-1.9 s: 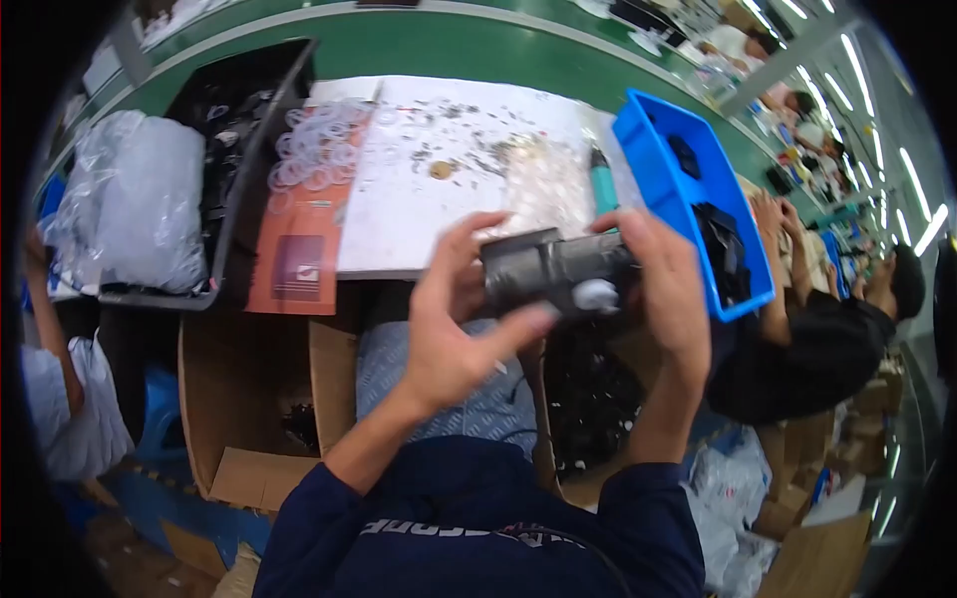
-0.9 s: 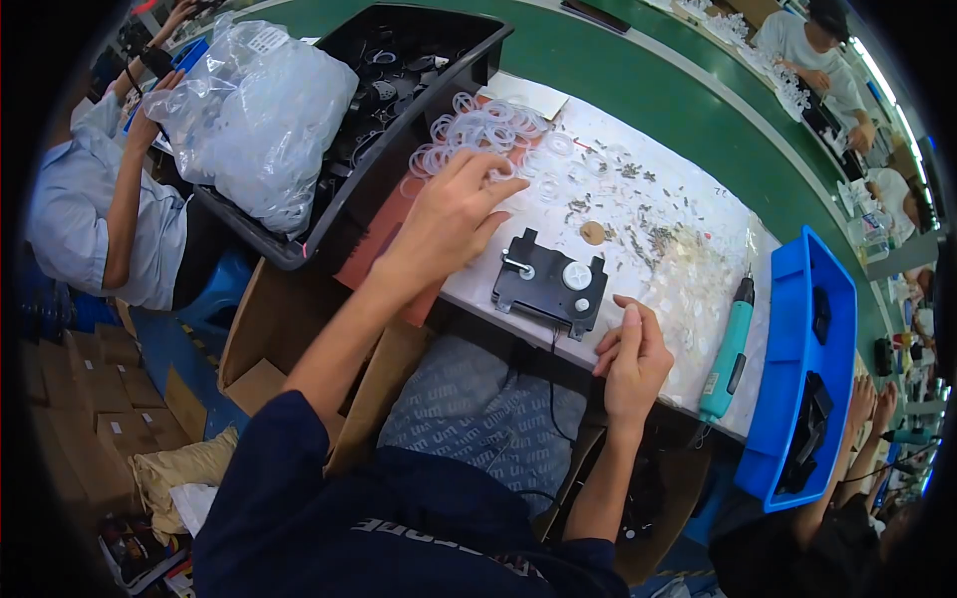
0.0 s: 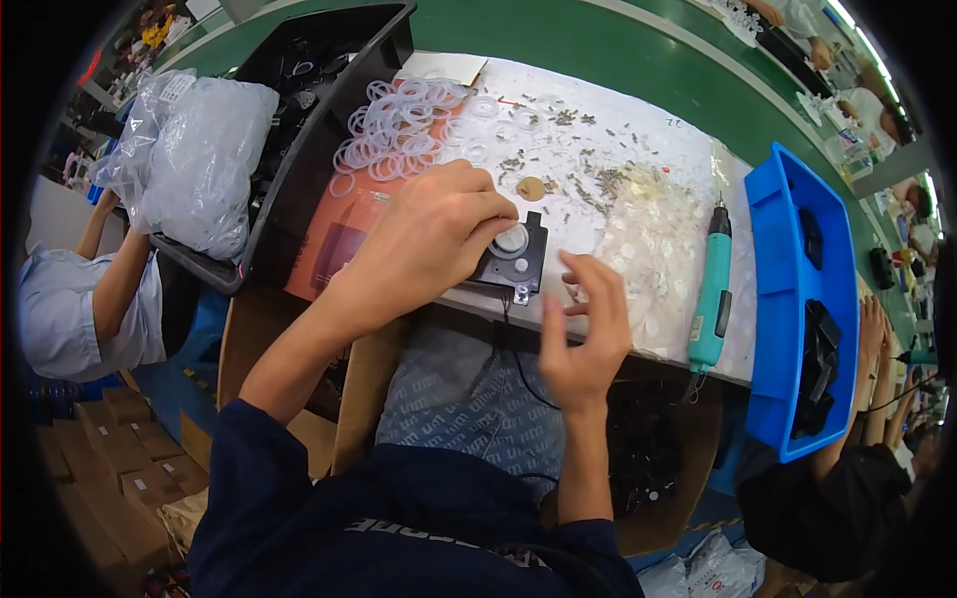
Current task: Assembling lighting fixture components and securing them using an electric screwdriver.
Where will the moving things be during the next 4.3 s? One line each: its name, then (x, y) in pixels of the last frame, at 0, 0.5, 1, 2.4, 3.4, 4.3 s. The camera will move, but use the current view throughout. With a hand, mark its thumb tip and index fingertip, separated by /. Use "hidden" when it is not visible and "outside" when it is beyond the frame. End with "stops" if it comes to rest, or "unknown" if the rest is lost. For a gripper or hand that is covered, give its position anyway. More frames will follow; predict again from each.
black motor housing: (508, 259) (508, 259) (498, 240) (510, 257) (531, 286) (503, 259)
teal electric screwdriver: (712, 292) (712, 292) (712, 292) (712, 292) (707, 428) (752, 284)
translucent rubber ring: (508, 241) (519, 265) hidden (538, 251) stops
left hand: (501, 223)/(506, 215) (511, 247)/(519, 237) (499, 230)/(506, 210) (492, 216)/(513, 178) (749, 381)/(741, 399) (469, 296)/(467, 200)
right hand: (564, 289)/(569, 254) (552, 314)/(567, 280) (485, 303)/(534, 243) (646, 316)/(686, 284) (657, 499)/(778, 461) (746, 235)/(771, 196)

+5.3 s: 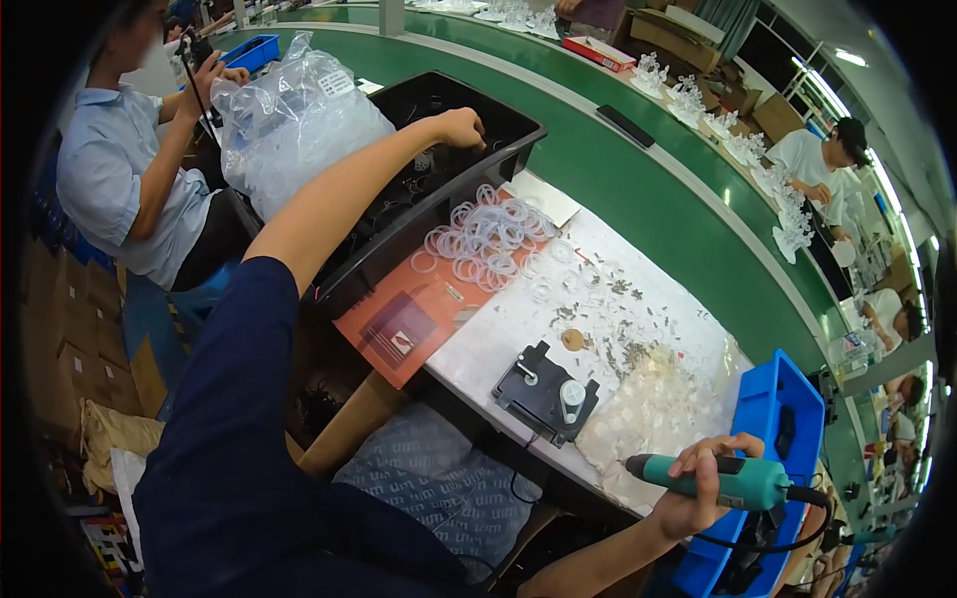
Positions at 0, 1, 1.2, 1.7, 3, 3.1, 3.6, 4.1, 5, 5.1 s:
teal electric screwdriver: (713, 480) (723, 474) (720, 473) (712, 482) (757, 475) (769, 454) (796, 380) (754, 388) (737, 389) (733, 387)
small metal screw: hidden hidden hidden hidden hidden hidden hidden (641, 345) (627, 355) (623, 354)
left hand: (480, 145)/(480, 134) (552, 150)/(555, 129) (591, 400)/(606, 388) (578, 396)/(586, 396) (601, 358)/(623, 343) (623, 322)/(635, 305) (630, 321)/(632, 312) (633, 343)/(640, 332) (623, 371)/(618, 344) (621, 372)/(623, 347)
right hand: (708, 453)/(736, 430) (720, 447)/(746, 425) (717, 448)/(742, 425) (696, 448)/(730, 426) (774, 444)/(807, 422) (783, 419)/(811, 395) (804, 329)/(821, 321) (798, 355)/(796, 339) (775, 349)/(781, 326) (774, 350)/(778, 326)

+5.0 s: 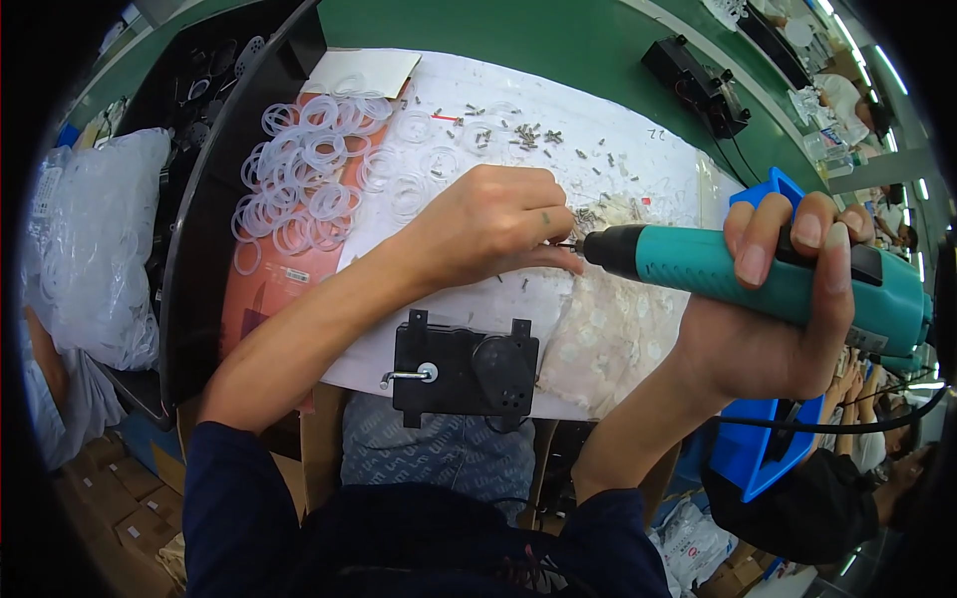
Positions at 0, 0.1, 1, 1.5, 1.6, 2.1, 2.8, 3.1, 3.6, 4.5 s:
teal electric screwdriver: (755, 275) (746, 270) (615, 557) (567, 551) (550, 555) (547, 586) (724, 533) (806, 448) (784, 349) (767, 347)
black perforated cover: (504, 372) (504, 372) (499, 365) (494, 359) (492, 357) (497, 359) (500, 377) stops
small metal screw: (565, 244) (559, 243) (419, 458) (389, 444) (381, 444) hidden hidden hidden hidden hidden
small metal screw: hidden hidden hidden hidden hidden hidden hidden (552, 199) (572, 263) (581, 279)
left hand: (569, 267)/(545, 234) (566, 268)/(555, 236) (460, 407)/(515, 369) (463, 404)/(508, 366) (464, 405)/(507, 365) (459, 407)/(516, 368) (492, 201)/(489, 183) (529, 198)/(534, 178) (547, 262)/(559, 240) (547, 283)/(572, 258)
right hand: (844, 264)/(846, 209) (838, 259)/(839, 206) outside/(831, 558) outside/(769, 520) outside/(740, 535) (484, 596)/(687, 519) outside/(827, 544) (866, 524)/(896, 459) (866, 387)/(871, 328) (867, 378)/(869, 322)

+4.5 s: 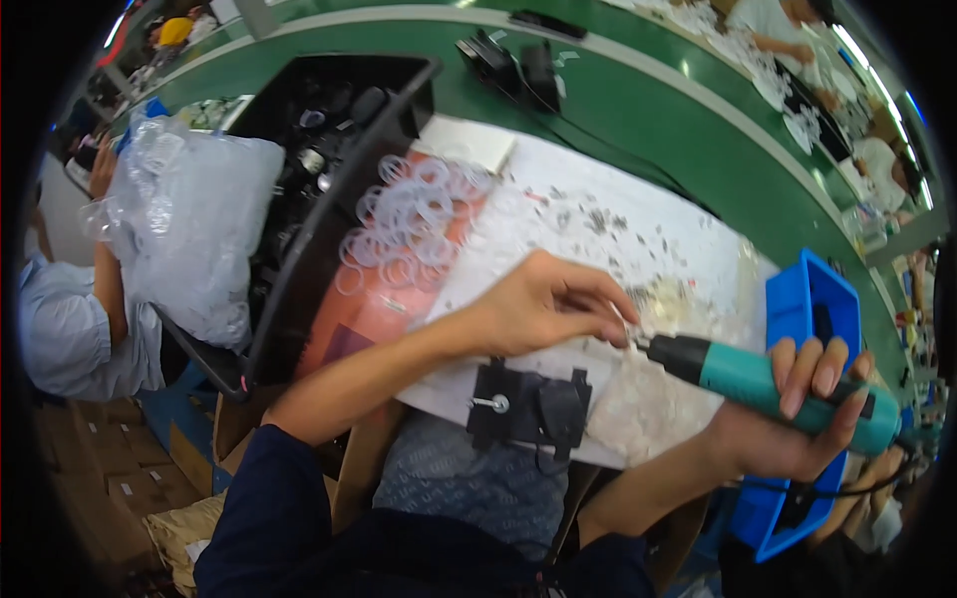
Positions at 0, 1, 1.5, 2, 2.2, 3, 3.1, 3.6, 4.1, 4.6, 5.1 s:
black motor housing: (528, 408) (538, 405) (530, 404) (533, 401) (528, 401) (545, 401) (546, 399) (539, 403) (646, 554) (580, 545) (617, 475)
teal electric screwdriver: (773, 387) (827, 385) (811, 385) (810, 370) (805, 364) (803, 394) (798, 384) (755, 553) outside outside outside
black perforated cover: (559, 411) (556, 405) (547, 404) (549, 402) (544, 402) (557, 406) (559, 402) (558, 395) (665, 543) hidden hidden
small metal screw: (632, 336) (662, 387) (688, 436) (689, 428) hidden hidden hidden hidden hidden hidden hidden
left hand: (606, 338)/(627, 320) (503, 434)/(568, 413) (496, 428)/(558, 409) (498, 426)/(563, 410) (491, 426)/(558, 408) (504, 436)/(568, 414) (503, 436)/(568, 413) (503, 421)/(568, 399) (618, 556)/(664, 514) (586, 554)/(576, 539) (610, 496)/(633, 481)
right hand: (858, 405)/(859, 359) (785, 357)/(824, 294) (818, 350)/(827, 296) (805, 336)/(811, 289) (778, 332)/(796, 282) (735, 358)/(791, 339) (717, 350)/(776, 333) (750, 578)/(790, 535) outside outside outside

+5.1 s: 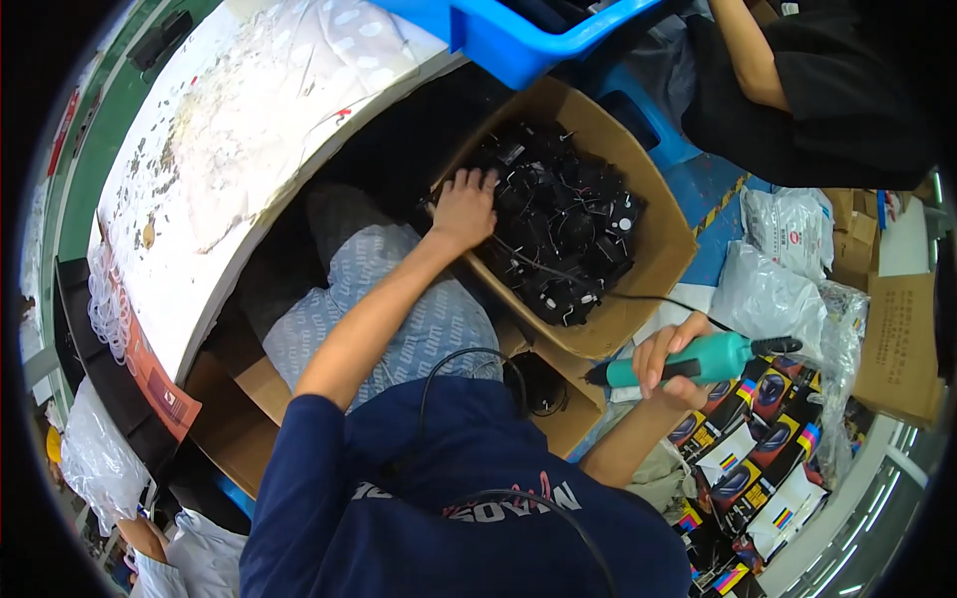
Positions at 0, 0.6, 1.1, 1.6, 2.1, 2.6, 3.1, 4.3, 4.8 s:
black motor housing: (467, 194) (504, 170) hidden hidden hidden hidden hidden hidden hidden
teal electric screwdriver: (680, 363) (656, 425) (538, 543) (525, 524) (459, 220) (215, 193) (235, 230) (156, 55) (148, 144)
black motor housing: hidden hidden hidden (64, 212) (96, 151) (80, 152) (171, 272) (158, 291) (158, 291)
left hand: (491, 214)/(493, 180) (508, 166)/(500, 152) (682, 415)/(672, 409) (571, 435)/(567, 429) (99, 144)/(77, 138) (78, 147)/(102, 136) (135, 273)/(183, 273) (51, 343)/(49, 329) (69, 312)/(62, 308)
right hand: (675, 390)/(681, 342) (638, 451)/(645, 416) (535, 580)/(505, 564) (521, 556)/(502, 542) (622, 301)/(589, 81) (266, 61)/(171, 27) (263, 226)/(195, 119) unknown

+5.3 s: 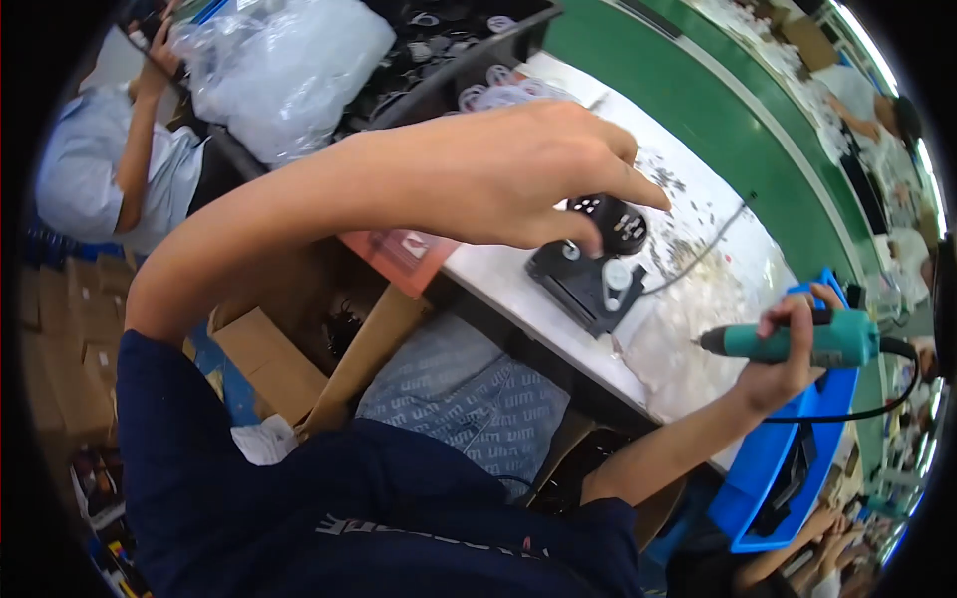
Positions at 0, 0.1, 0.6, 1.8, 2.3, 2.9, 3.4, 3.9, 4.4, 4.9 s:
teal electric screwdriver: (790, 341) (796, 354) (804, 366) (840, 383) (865, 304) (813, 302) (814, 307) (807, 307) (809, 340) (772, 315)
black motor housing: (586, 281) (586, 281) (586, 281) (586, 281) (586, 281) (586, 281) (586, 281) (586, 281) (586, 281) (605, 308)
black perforated cover: (610, 224) (632, 255) (632, 320) (631, 303) stops
small metal screw: hidden hidden hidden hidden hidden (688, 245) (683, 252) (679, 252) (682, 292) (607, 295)
left hand: (601, 225)/(658, 195) (616, 254)/(673, 242) (622, 308)/(646, 301) (670, 188)/(679, 167) (674, 194)/(674, 183) (678, 236)/(690, 228) (669, 260)/(661, 238) (672, 256)/(670, 239) (602, 312)/(675, 277) (580, 317)/(634, 309)
right hand: (803, 310)/(821, 285) (804, 323)/(820, 294) (796, 332)/(816, 300) (885, 367)/(891, 346) (881, 271)/(894, 256) (867, 322)/(873, 295) (870, 323)/(872, 298) (863, 317)/(860, 297) (907, 355)/(899, 296) (830, 281)/(835, 228)

